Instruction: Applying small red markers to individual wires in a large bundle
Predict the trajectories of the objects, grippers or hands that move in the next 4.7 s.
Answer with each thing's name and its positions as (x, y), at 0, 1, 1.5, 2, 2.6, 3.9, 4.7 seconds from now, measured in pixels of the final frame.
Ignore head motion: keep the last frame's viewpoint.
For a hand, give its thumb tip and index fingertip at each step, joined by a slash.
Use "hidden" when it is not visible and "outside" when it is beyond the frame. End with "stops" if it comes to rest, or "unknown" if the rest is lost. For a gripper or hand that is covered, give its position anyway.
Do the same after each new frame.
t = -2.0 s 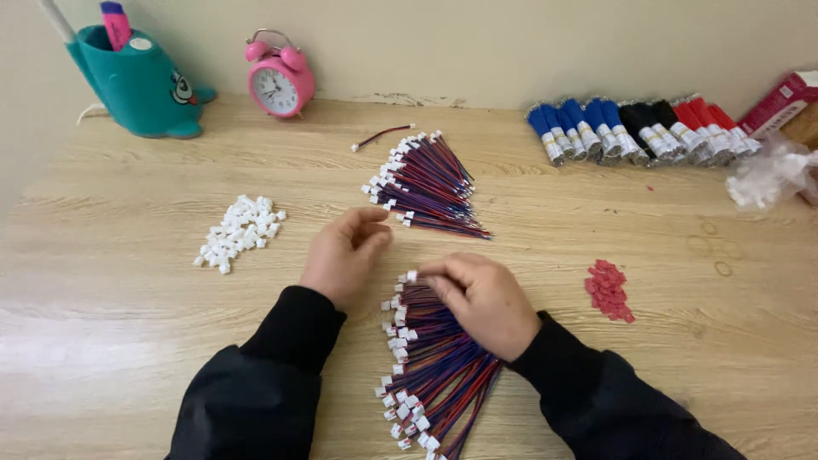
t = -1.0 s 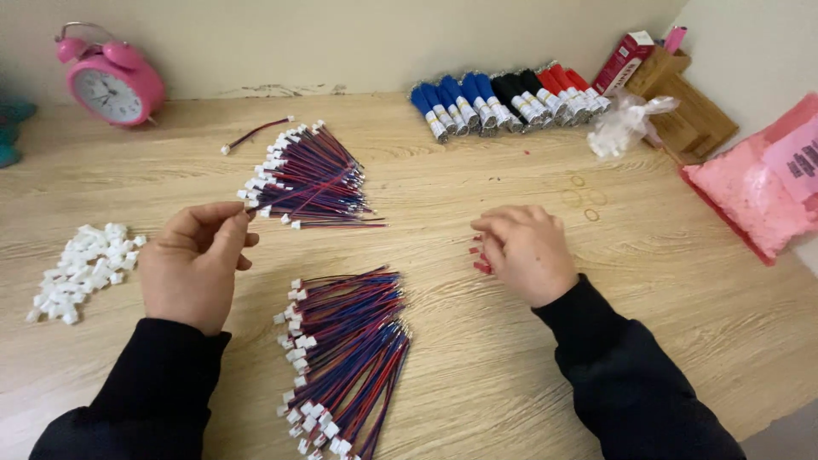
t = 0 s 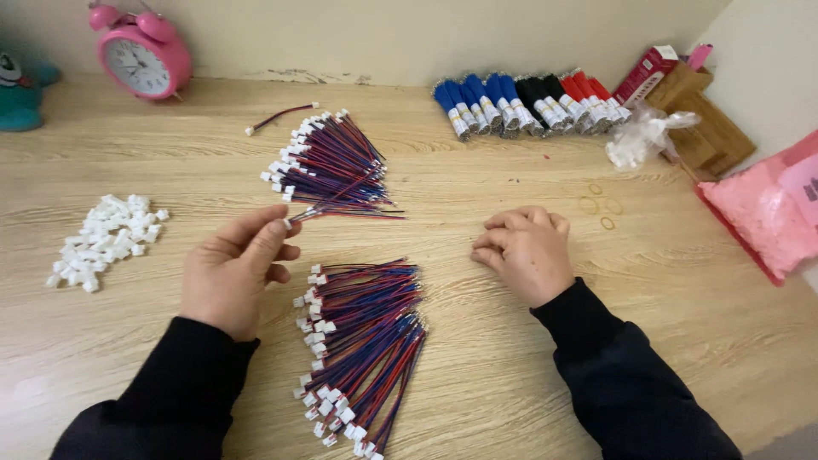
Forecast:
red and blue wire with white connector: (335, 198) (322, 228) (330, 234) (334, 238) (332, 233) (334, 242) (337, 240)
left hand: (281, 225)/(281, 211) (294, 229)/(289, 216) (298, 236)/(291, 212) (301, 235)/(295, 211) (295, 234)/(289, 202) (302, 244)/(295, 207) (297, 239)/(293, 210)
right hand: (477, 253)/(477, 246) (311, 245)/(299, 225) (307, 241)/(298, 231) (308, 245)/(297, 232) (302, 242)/(295, 225) (312, 248)/(300, 242) (305, 249)/(296, 236)

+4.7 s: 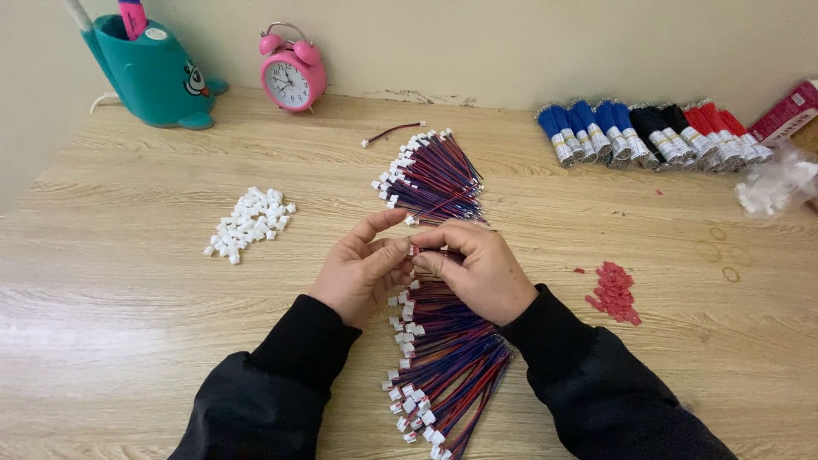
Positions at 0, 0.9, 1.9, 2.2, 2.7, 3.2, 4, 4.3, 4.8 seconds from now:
red and blue wire with white connector: (441, 250) (440, 250) (456, 273) (448, 276) hidden hidden hidden hidden hidden
red and blue wire with white connector: hidden hidden hidden (435, 210) (411, 233) (421, 232) (452, 229) (433, 245) (436, 254)
left hand: (405, 245)/(403, 218) (406, 244)/(401, 214) (417, 222)/(411, 213) (395, 208)/(389, 197) (409, 255)/(400, 238) (404, 247)/(403, 235) (405, 245)/(402, 228) (405, 252)/(401, 228) (408, 251)/(403, 227)
right hand: (414, 254)/(408, 241) (420, 255)/(408, 241) (440, 276)/(435, 258) (443, 273)/(437, 264) (562, 242)/(557, 233) (578, 272)/(581, 270) (412, 261)/(407, 242) (420, 248)/(412, 239) (416, 256)/(408, 249)

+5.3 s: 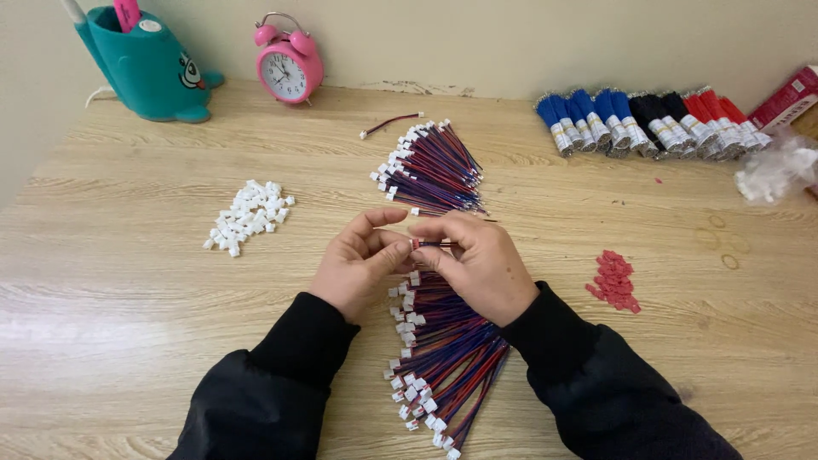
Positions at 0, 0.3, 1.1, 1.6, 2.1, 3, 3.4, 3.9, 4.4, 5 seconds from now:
pile of small red markers: (613, 281) (613, 281) (613, 281) (613, 281) (613, 281) (613, 281) (613, 281) (613, 281) (606, 269) (527, 219)
red and blue wire with white connector: (441, 244) (438, 245) (439, 245) (439, 245) (439, 245) (458, 256) hidden hidden hidden hidden
red and blue wire with white connector: (455, 219) (455, 219) (455, 219) (455, 219) (455, 219) (455, 219) (455, 219) (442, 224) (440, 232) (439, 238)
left hand: (409, 243)/(404, 214) (408, 246)/(400, 214) (408, 245)/(399, 210) (410, 243)/(403, 210) (404, 244)/(393, 206) (393, 231)/(396, 212) (426, 215)/(422, 208) (403, 233)/(394, 226) (401, 236)/(392, 231) (401, 245)/(395, 236)
right hand: (417, 249)/(407, 229) (414, 251)/(410, 239) (414, 248)/(409, 241) (414, 248)/(408, 236) (425, 248)/(409, 242) (441, 253)/(431, 248) (565, 218)/(558, 211) (589, 298)/(592, 288) (560, 282)/(610, 239) (538, 177)/(537, 169)

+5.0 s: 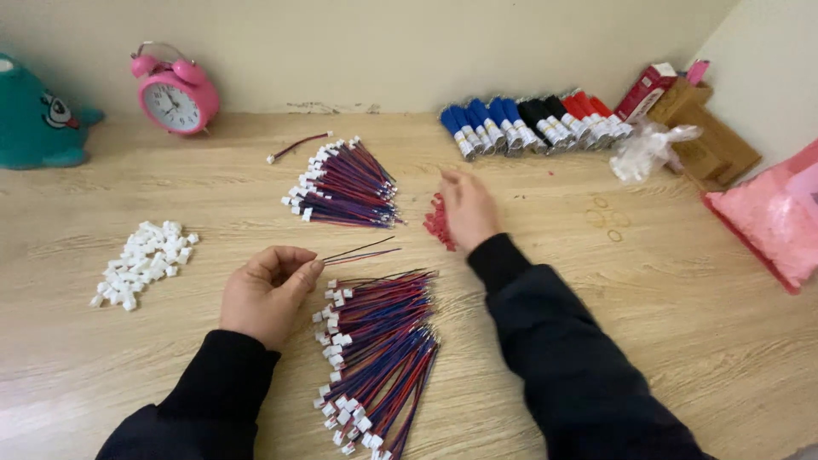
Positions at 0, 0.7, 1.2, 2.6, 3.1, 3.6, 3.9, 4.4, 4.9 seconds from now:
red and blue wire with white connector: (358, 253) (354, 262) (357, 258) (340, 250) (342, 257) (343, 260) (346, 258) (349, 258) (353, 259)
small red marker: hidden hidden hidden (327, 245) (317, 257) (317, 262) (322, 262) stops
left hand: (319, 266)/(313, 258) (317, 259)/(314, 251) (316, 261)/(317, 250) (312, 255)/(304, 236) (311, 257)/(303, 233) (313, 261)/(301, 234) (317, 264)/(306, 233) stops
right hand: (444, 182)/(443, 174) (450, 253)/(450, 246) (441, 251)/(439, 245) (329, 253)/(319, 239) (317, 262)/(311, 252) (316, 265)/(304, 253) (325, 267)/(312, 258) (322, 267)/(317, 258) (329, 267)/(322, 258)

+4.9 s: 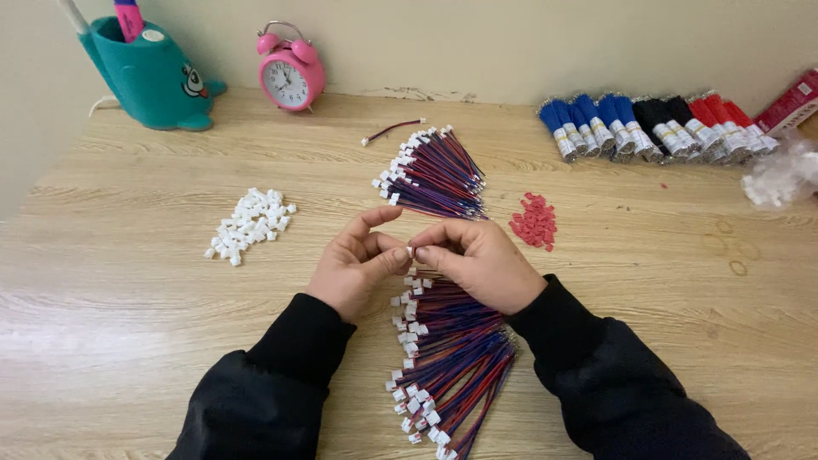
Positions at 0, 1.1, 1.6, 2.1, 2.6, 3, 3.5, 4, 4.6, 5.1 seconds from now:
red and blue wire with white connector: hidden (441, 213) (429, 229) (438, 232) (431, 229) (429, 236) (443, 248) (448, 252) (448, 261) (450, 259)
small red marker: hidden hidden hidden (516, 222) (448, 225) (436, 235) (424, 248) (426, 252) (422, 264) (423, 260)
left hand: (406, 252)/(398, 214) (402, 210)/(402, 205) (394, 233)/(397, 228) (413, 253)/(414, 240) (413, 245)/(411, 228) (411, 243)/(412, 233) (412, 246)/(409, 227) (414, 250)/(408, 228) (422, 262)/(416, 232) (417, 259)/(411, 226)
right hand: (416, 255)/(410, 245) (551, 237)/(540, 240) (544, 249)/(556, 251) (517, 228)/(515, 226) (453, 246)/(444, 225) (438, 247)/(432, 225) (426, 253)/(418, 241) (428, 253)/(420, 243) (422, 263)/(417, 254) (428, 258)/(418, 248)

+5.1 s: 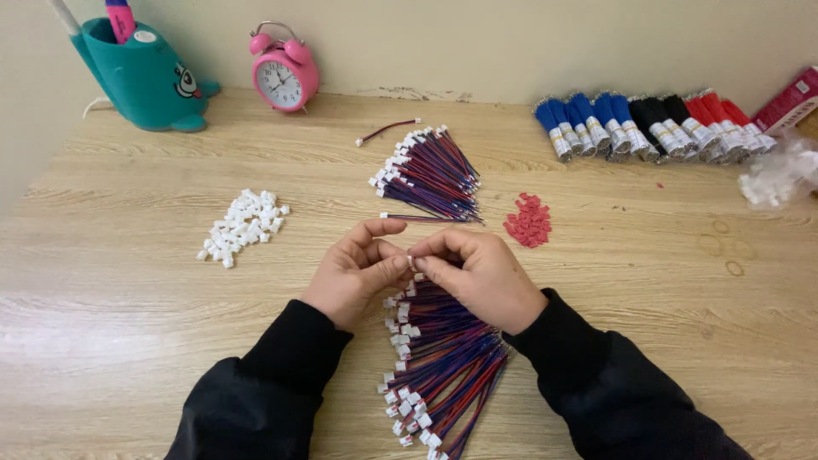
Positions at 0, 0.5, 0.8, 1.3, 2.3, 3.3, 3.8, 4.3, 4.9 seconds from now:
red and blue wire with white connector: (429, 218) (429, 218) (425, 218) (427, 236) (426, 220) (428, 225) (432, 226) (416, 235) (444, 260)
small red marker: hidden hidden hidden hidden hidden hidden (519, 200) (457, 223) (422, 261)
left hand: (409, 260)/(403, 227) (377, 218)/(375, 203) (382, 217)/(382, 210) (390, 248)/(388, 234) (390, 237)/(392, 224) (393, 243)/(393, 231) (393, 245)/(393, 232) (391, 243)/(390, 231) (413, 260)/(403, 236)
right hand: (419, 260)/(409, 250) (450, 269)/(435, 261) (559, 233)/(551, 222) (506, 228)/(509, 224) (518, 215)/(524, 216) (504, 222)/(496, 211) (514, 210)/(518, 189) (449, 227)/(455, 222) (417, 268)/(415, 255)

